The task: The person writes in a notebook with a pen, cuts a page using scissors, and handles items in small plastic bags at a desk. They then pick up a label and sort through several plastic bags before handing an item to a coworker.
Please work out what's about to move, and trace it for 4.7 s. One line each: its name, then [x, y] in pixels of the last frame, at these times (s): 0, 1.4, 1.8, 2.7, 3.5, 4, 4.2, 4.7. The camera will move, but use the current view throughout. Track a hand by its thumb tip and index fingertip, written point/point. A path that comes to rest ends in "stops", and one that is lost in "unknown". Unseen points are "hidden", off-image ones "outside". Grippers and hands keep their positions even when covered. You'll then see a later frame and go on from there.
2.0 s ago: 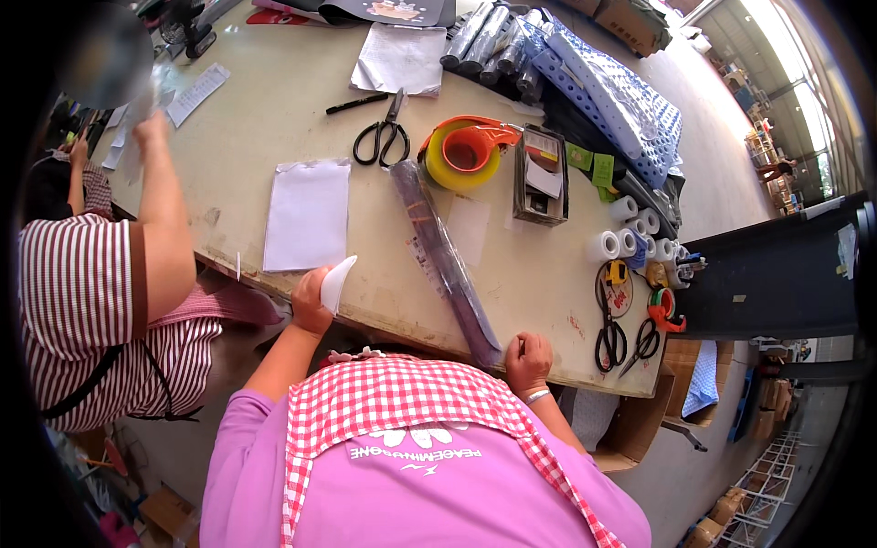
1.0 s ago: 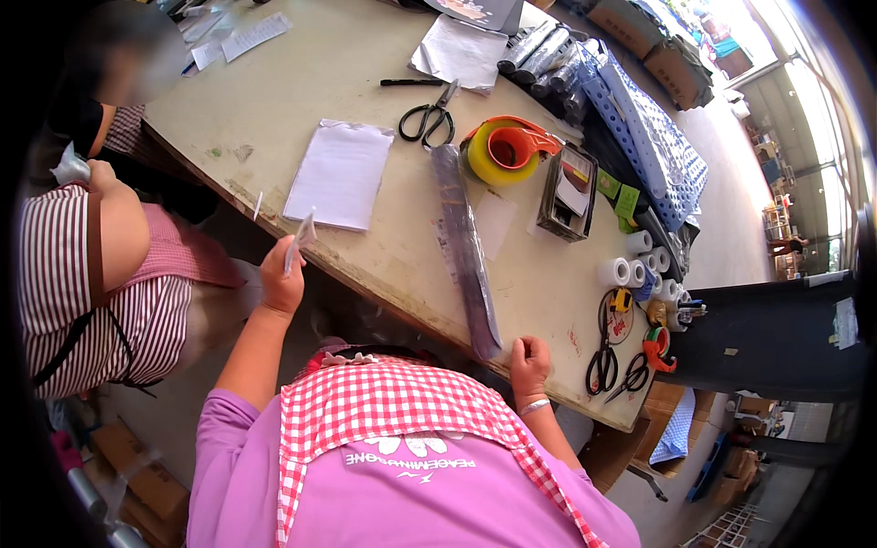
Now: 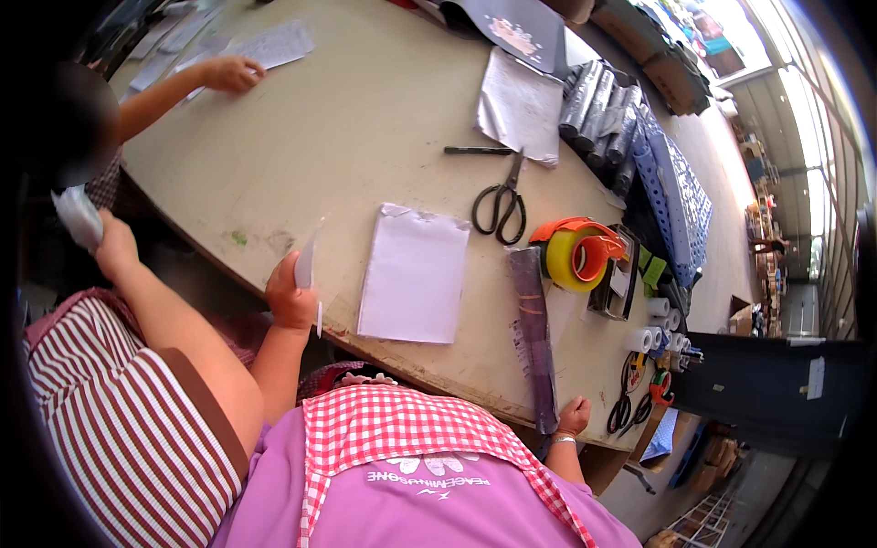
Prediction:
printed shipping labels: [308, 256] [322, 251] [321, 251] [319, 257] [277, 231] [223, 211] [229, 229] [187, 237]
left hand: [298, 273]/[297, 254] [303, 266]/[305, 255] [303, 266]/[304, 255] [303, 271]/[305, 257] [284, 252]/[291, 262] [233, 236]/[247, 236] [235, 254]/[250, 254] [200, 261]/[212, 257]
right hand: [578, 398]/[575, 405] [572, 393]/[574, 397] [570, 395]/[573, 397] [571, 391]/[573, 394] [587, 389]/[585, 393] [459, 336]/[476, 327] [361, 332]/[369, 312] [376, 390]/[376, 384]

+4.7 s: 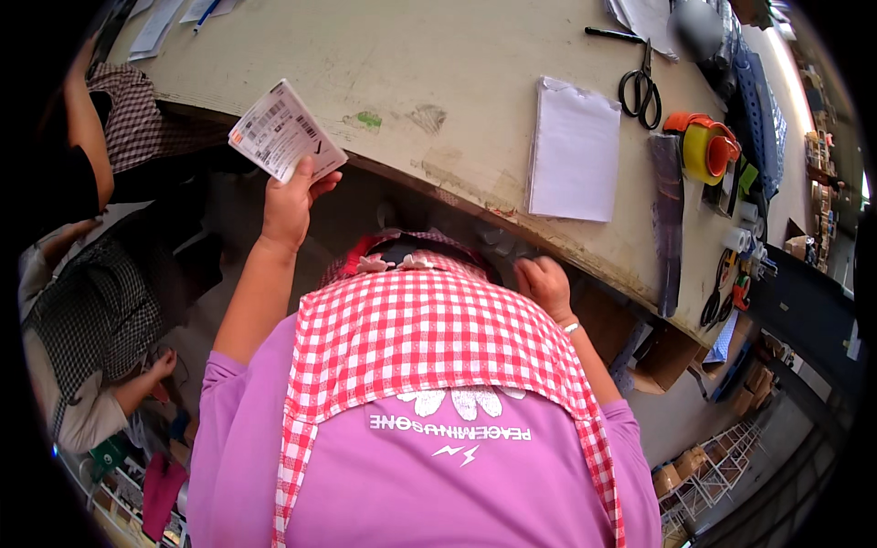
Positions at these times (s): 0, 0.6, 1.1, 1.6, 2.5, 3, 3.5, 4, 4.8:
printed shipping labels: [285, 134] [482, 140] [530, 114] [478, 104] [501, 109] [462, 119] [479, 133] [500, 152] [410, 65]
stack of white paper sheets: [575, 151] [575, 151] [573, 161] [561, 162] [583, 151] [520, 167] [528, 174] [578, 169] [594, 141]
left hand: [309, 157]/[323, 150] [481, 173]/[489, 169] [533, 142]/[534, 138] [491, 128]/[500, 130] [510, 136]/[517, 129] [466, 143]/[477, 146] [476, 156]/[480, 160] [488, 181]/[495, 195] [392, 94]/[393, 89]
right hand: [519, 274]/[520, 266] [604, 227]/[617, 221] [597, 180]/[601, 187] [592, 177]/[582, 175] [596, 186]/[596, 158] [554, 186]/[539, 180] [549, 210]/[539, 187] [573, 219]/[582, 195] [596, 183]/[606, 168]

